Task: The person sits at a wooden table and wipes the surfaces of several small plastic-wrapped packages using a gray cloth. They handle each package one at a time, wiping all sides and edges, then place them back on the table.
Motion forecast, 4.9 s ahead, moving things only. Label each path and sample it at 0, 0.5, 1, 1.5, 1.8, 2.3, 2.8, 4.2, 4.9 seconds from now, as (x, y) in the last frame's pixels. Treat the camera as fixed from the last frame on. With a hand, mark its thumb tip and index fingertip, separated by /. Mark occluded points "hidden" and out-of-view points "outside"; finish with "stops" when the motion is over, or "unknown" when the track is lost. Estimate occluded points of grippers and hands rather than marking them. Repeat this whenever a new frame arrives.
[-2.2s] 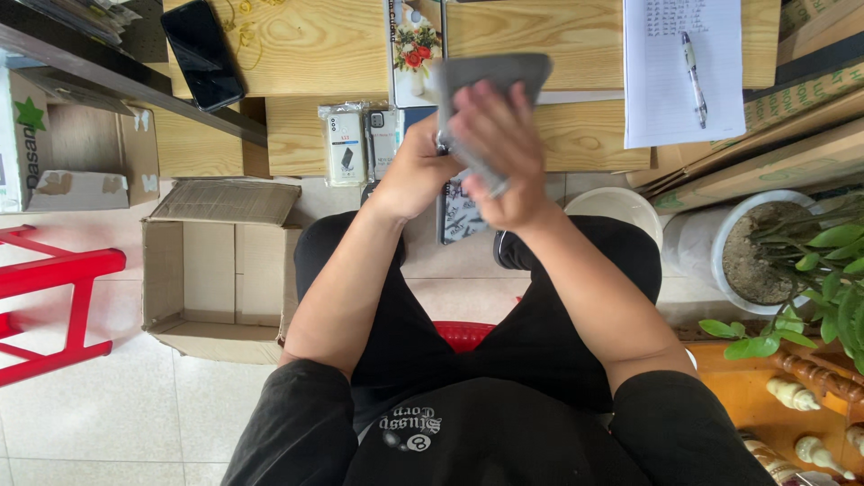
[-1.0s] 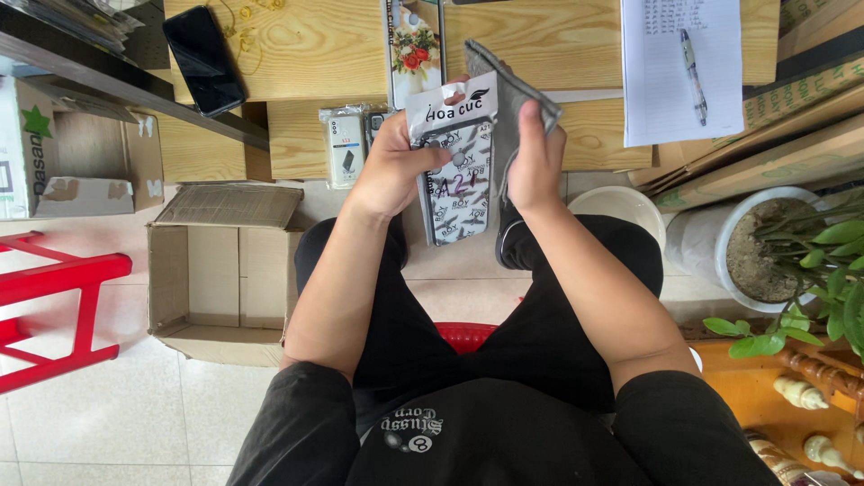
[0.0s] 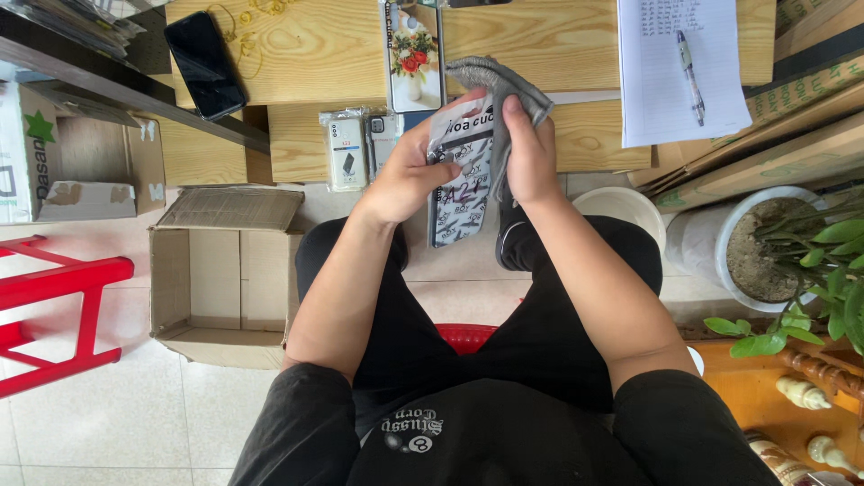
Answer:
patterned phone case in plastic package: (462, 170) (419, 128) (427, 98) (402, 94) (466, 97) (491, 147) (376, 87) (469, 81) (459, 146)
gray cloth: (505, 111) (494, 145) (473, 141) (419, 169) (469, 132) (533, 91) (432, 168) (465, 129) (497, 105)
left hand: (460, 176)/(482, 102) (413, 112)/(390, 50) (439, 96)/(430, 82) (360, 96)/(435, 73) (429, 127)/(486, 110) (492, 178)/(510, 136) (357, 101)/(396, 82) (419, 119)/(477, 101) (474, 147)/(477, 129)
right hand: (512, 106)/(495, 86) (481, 129)/(483, 148) (487, 138)/(480, 125) (395, 247)/(377, 188) (436, 197)/(434, 133) (542, 94)/(530, 45) (430, 204)/(426, 150) (437, 196)/(434, 127) (510, 136)/(490, 82)

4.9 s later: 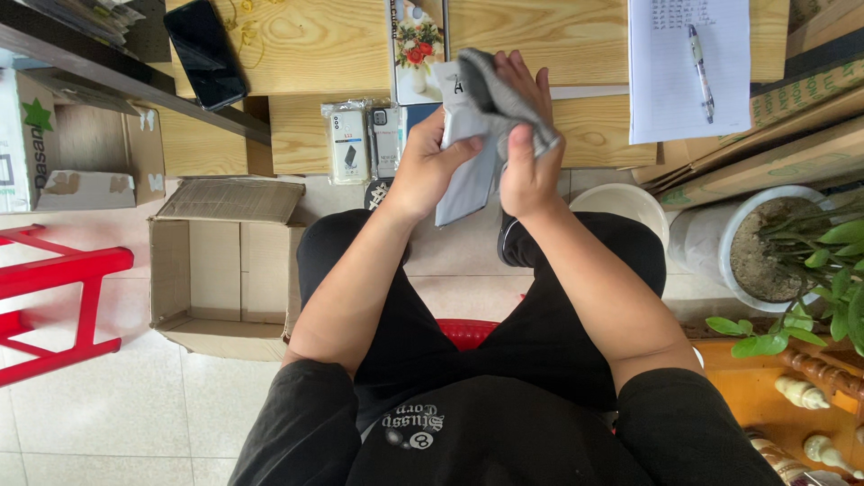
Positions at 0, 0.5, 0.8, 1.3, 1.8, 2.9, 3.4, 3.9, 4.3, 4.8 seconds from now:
patterned phone case in plastic package: (464, 143) (458, 154) (481, 73) (457, 135) (449, 204) (465, 145) (458, 178) (454, 179) (456, 157) (449, 169)
gray cloth: (505, 103) (473, 111) (465, 128) (516, 115) (468, 121) (533, 103) (481, 106) (481, 106) (516, 96) (471, 107)
left hand: (480, 144)/(484, 125) (466, 143)/(477, 135) (465, 144)/(480, 129) (469, 151)/(471, 137) (466, 155)/(487, 133) (469, 165)/(480, 115) (481, 164)/(483, 111) (468, 171)/(474, 126) (453, 158)/(462, 94) (456, 171)/(464, 127)
right hand: (518, 134)/(498, 78) (473, 165)/(452, 114) (451, 204)/(427, 140) (529, 116)/(504, 81) (460, 192)/(434, 132) (566, 90)/(551, 92) (477, 161)/(464, 108) (471, 155)/(455, 113) (531, 109)/(512, 101) (478, 159)/(454, 112)

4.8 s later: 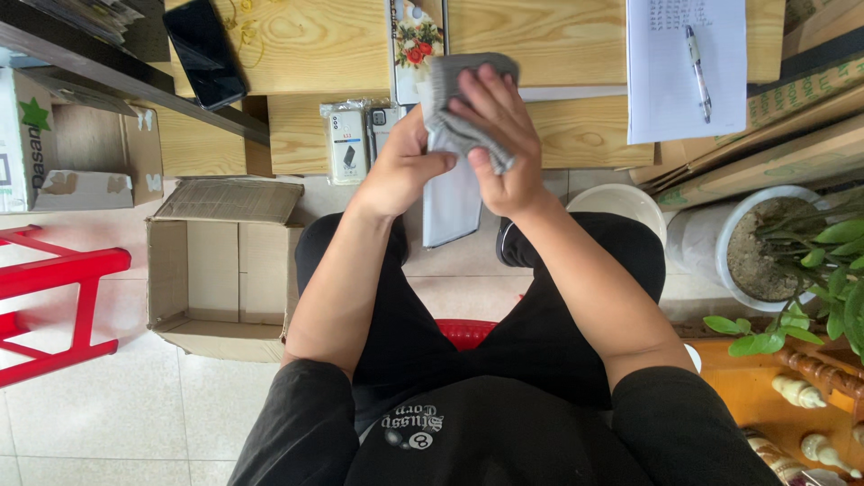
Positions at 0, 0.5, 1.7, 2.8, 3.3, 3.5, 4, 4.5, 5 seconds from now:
patterned phone case in plastic package: (450, 165) (454, 150) (455, 196) (444, 154) (448, 167) (447, 198) (452, 163) (453, 153) (450, 199)
gray cloth: (473, 103) (516, 95) (476, 108) (516, 115) (476, 103) (470, 114) (486, 98) (505, 91) (473, 112)
left hand: (457, 167)/(465, 123) (452, 161)/(462, 102) (472, 166)/(485, 152) (441, 156)/(452, 98) (460, 167)/(466, 126) (466, 167)/(469, 136) (459, 167)/(467, 116) (457, 158)/(470, 83) (464, 167)/(476, 134)
right hand: (479, 155)/(456, 107) (532, 94)/(526, 94) (461, 174)/(438, 118) (534, 110)/(510, 111) (478, 157)/(453, 108) (458, 178)/(437, 123) (487, 135)/(480, 92) (494, 146)/(494, 86) (455, 172)/(441, 116)

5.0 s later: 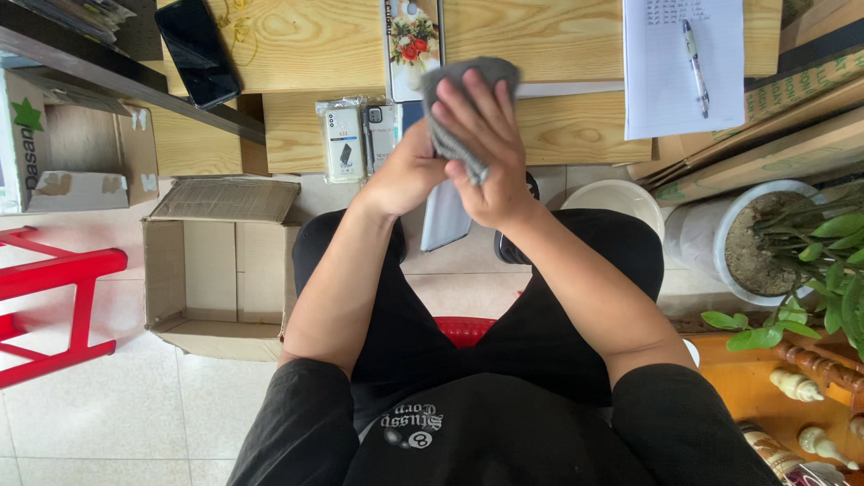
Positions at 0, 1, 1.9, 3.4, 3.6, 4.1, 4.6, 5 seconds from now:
patterned phone case in plastic package: (447, 196) (433, 136) (455, 168) (382, 95) (384, 96) (440, 126) (409, 99) (435, 94)
gray cloth: (470, 108) (511, 105) (517, 86) (474, 144) (439, 161) (491, 97) (484, 109) (438, 148)
left hand: (461, 163)/(473, 130) (428, 143)/(430, 71) (467, 164)/(480, 121) (334, 52)/(351, 39) (343, 57)/(362, 41) (427, 97)/(440, 79) (374, 73)/(397, 53) (391, 90)/(439, 79)
right hand: (452, 169)/(437, 112) (529, 112)/(527, 143) (486, 150)/(484, 92) (472, 183)/(465, 133) (437, 193)/(432, 143) (489, 127)/(486, 75) (475, 160)/(470, 105) (416, 215)/(405, 155)

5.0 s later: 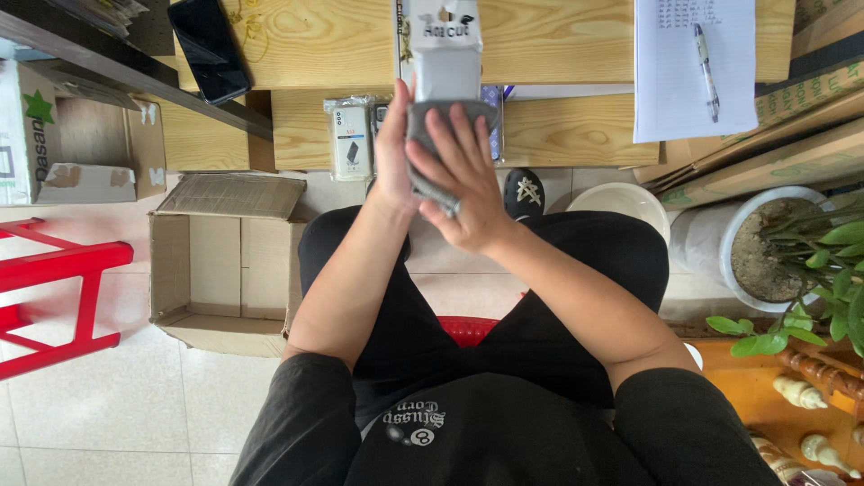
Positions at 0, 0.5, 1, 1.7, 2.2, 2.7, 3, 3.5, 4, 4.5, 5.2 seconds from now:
patterned phone case in plastic package: (445, 92) (478, 153) (462, 140) (457, 199) (479, 152) (379, 73) (404, 79) (467, 112) (470, 124) (366, 57) (411, 52)
gray cloth: (447, 146) (501, 84) (485, 93) (475, 106) (520, 78) (504, 115) (485, 123) (524, 91) (513, 82) (480, 130) (503, 117)
left hand: (402, 87)/(450, 77) (483, 131)/(500, 89) (464, 143)/(482, 92) (465, 154)/(474, 74) (467, 169)/(490, 81) (340, 56)/(334, 29) (380, 64)/(389, 40) (464, 101)/(475, 80) (471, 108)/(483, 87) (320, 56)/(326, 27) (436, 88)/(431, 69)
right hand: (424, 212)/(414, 152) (507, 118)/(504, 55) (494, 141)/(470, 96) (477, 168)/(447, 114) (520, 96)/(518, 49) (529, 115)/(520, 105) (476, 138)/(468, 98) (526, 99)/(515, 51) (519, 105)/(514, 49) (484, 117)/(484, 152) (515, 103)/(509, 68)

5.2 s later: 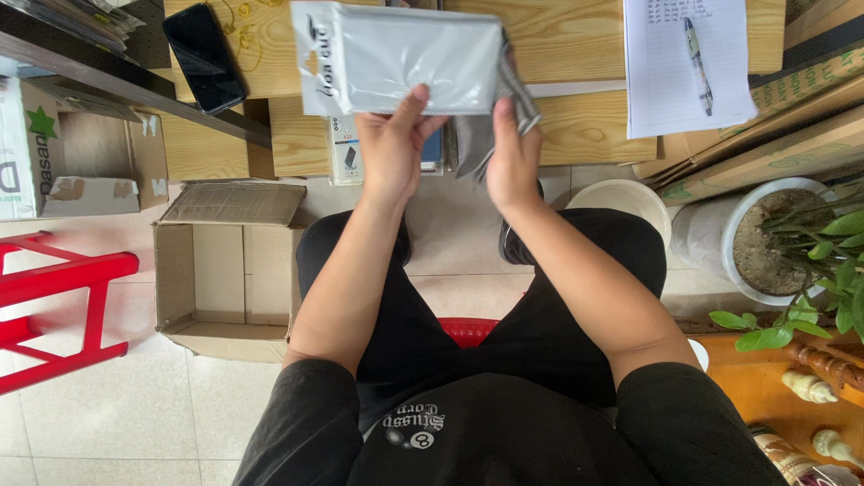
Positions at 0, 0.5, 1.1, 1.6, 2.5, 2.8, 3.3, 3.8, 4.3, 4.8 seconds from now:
patterned phone case in plastic package: (400, 61) (348, 45) (400, 86) (495, 169) (417, 72) (452, 69) (504, 131) (411, 34) (417, 47) (420, 50)
gray cloth: (491, 121) (460, 144) (422, 158) (515, 97) (468, 132) (459, 128) (555, 66) (602, 52) (592, 65) (584, 74)
left hand: (425, 95)/(420, 77) (358, 70)/(354, 108) (353, 92)/(429, 58) (494, 151)/(525, 126) (407, 92)/(411, 60) (393, 102)/(452, 87) (495, 158)/(515, 119) (391, 35)/(399, 36) (394, 31)/(395, 26) (389, 24)/(383, 17)
right hand: (502, 107)/(496, 73) (465, 144)/(464, 169) (413, 233)/(388, 177) (517, 128)/(514, 62) (449, 192)/(437, 136) (429, 188)/(426, 126) (579, 58)/(553, 18) (666, 32)/(631, 1) (659, 39)/(625, 23) (662, 37)/(628, 31)

